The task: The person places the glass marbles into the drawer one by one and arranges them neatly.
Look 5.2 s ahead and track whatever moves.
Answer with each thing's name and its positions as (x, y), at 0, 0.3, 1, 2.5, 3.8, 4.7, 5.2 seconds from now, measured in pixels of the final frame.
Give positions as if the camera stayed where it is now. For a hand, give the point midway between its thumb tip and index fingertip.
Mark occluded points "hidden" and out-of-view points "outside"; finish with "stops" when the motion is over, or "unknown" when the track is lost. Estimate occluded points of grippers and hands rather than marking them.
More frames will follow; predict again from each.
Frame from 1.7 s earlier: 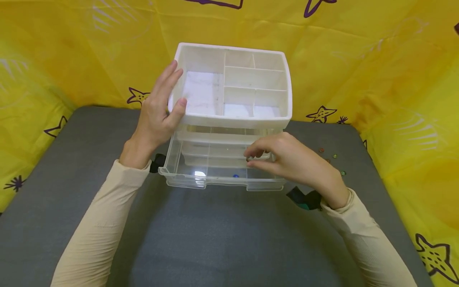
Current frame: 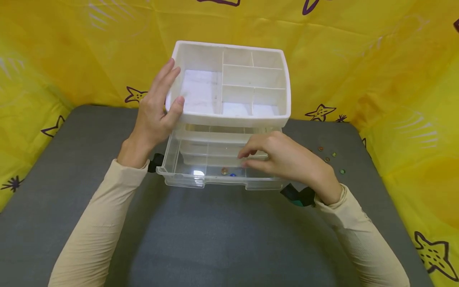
right hand: (239, 164) (245, 160) (259, 156) (296, 151) (297, 156) (299, 161) (297, 162)

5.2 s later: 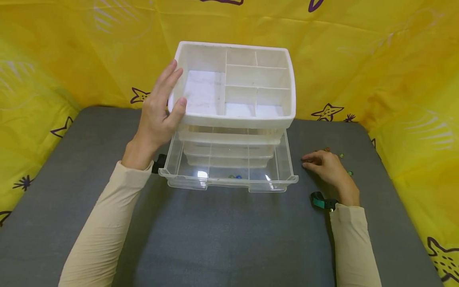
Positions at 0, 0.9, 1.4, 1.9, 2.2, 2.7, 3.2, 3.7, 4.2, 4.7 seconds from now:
amber glass marble: (308, 162) (306, 154) (305, 153) (306, 153) (306, 153) (306, 150) (303, 152) (294, 159) (287, 160) (271, 161)
right hand: (302, 163) (302, 157) (303, 156) (303, 157) (304, 158) (304, 155) (300, 156) (292, 163) (284, 165) (268, 166)

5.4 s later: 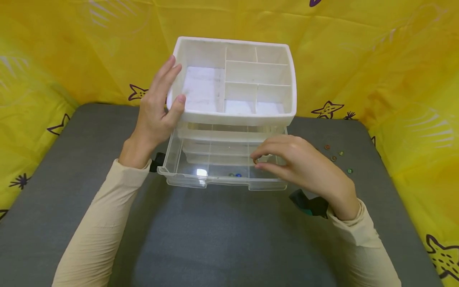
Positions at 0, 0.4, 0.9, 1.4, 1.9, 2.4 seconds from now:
amber glass marble: (255, 161) (252, 161) (249, 162) (225, 171) stops
right hand: (253, 166) (248, 166) (247, 167) (247, 166) (259, 157) (287, 156)

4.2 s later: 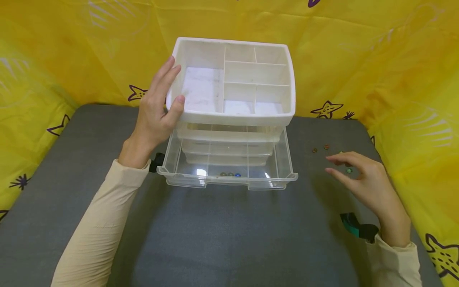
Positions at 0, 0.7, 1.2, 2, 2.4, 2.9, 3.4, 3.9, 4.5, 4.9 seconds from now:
yellow-green glass marble: hidden hidden hidden (347, 186) (347, 186) (346, 186) (342, 183) (339, 178) (333, 169) (329, 164)
right hand: (328, 169) (335, 176) (340, 181) (341, 186) (342, 186) (343, 189) (339, 185) (337, 181) (330, 173) (327, 169)

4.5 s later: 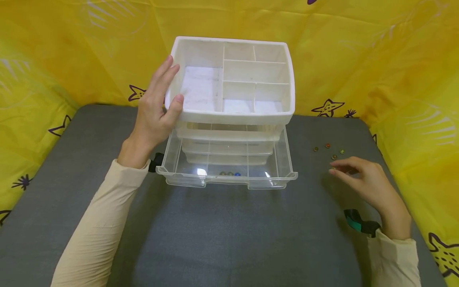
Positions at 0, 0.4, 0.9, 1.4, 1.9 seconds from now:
yellow-green glass marble: (334, 167) (329, 163) (326, 157) (321, 149) (316, 146)
right hand: (331, 172) (327, 168) (323, 162) (319, 155) (312, 150)

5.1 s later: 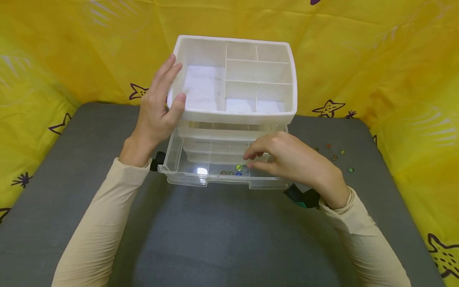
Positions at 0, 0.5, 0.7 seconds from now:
right hand: (245, 166) (255, 157) (263, 153)

